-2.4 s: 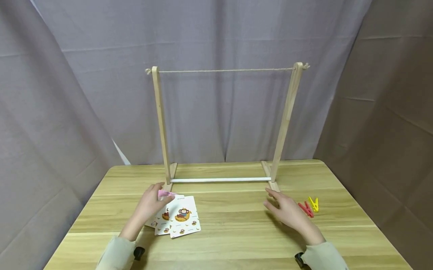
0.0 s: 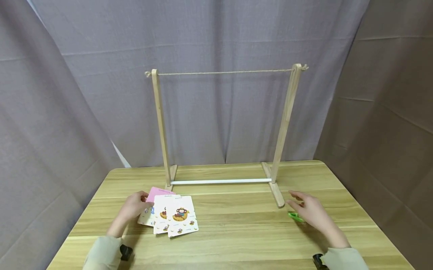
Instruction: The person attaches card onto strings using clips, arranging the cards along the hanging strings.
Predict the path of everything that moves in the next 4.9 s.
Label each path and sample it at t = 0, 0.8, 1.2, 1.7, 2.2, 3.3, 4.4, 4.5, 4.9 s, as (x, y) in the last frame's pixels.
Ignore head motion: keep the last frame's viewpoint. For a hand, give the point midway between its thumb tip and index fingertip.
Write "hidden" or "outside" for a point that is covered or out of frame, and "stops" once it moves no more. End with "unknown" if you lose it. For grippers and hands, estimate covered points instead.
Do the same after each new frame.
pink and yellow cartoon card: (152, 207) (149, 203) (147, 201) stops
left hand: (159, 200) (152, 197) (148, 195) (146, 193) stops
right hand: (294, 195) (310, 191) (311, 195) (307, 205) (305, 210) (302, 217) (304, 217) (304, 217) (304, 213)

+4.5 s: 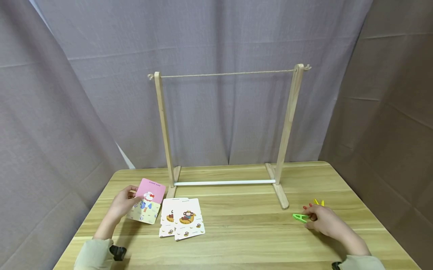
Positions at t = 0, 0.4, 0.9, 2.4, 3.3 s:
pink and yellow cartoon card: (147, 201) (147, 200) (146, 197) (131, 167) (115, 140)
green clothespin: (300, 218) (300, 215) (301, 210) (303, 207) (304, 203)
left hand: (149, 194) (149, 193) (148, 189) (133, 161) (116, 134)
right hand: (309, 219) (308, 215) (310, 211) (311, 207) (313, 204)

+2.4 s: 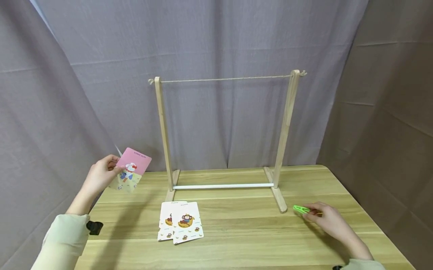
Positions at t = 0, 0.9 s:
pink and yellow cartoon card: (130, 170) (115, 143)
left hand: (132, 164) (116, 137)

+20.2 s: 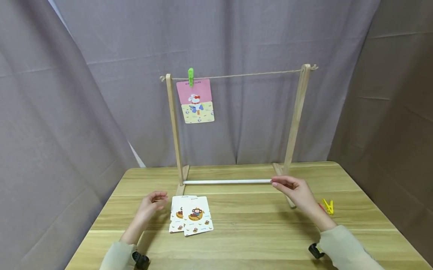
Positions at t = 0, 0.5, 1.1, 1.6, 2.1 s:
left hand: (175, 196) (175, 200) (178, 207) (181, 209) (181, 209)
right hand: (279, 181) (282, 182) (287, 184) (295, 183) (313, 177)

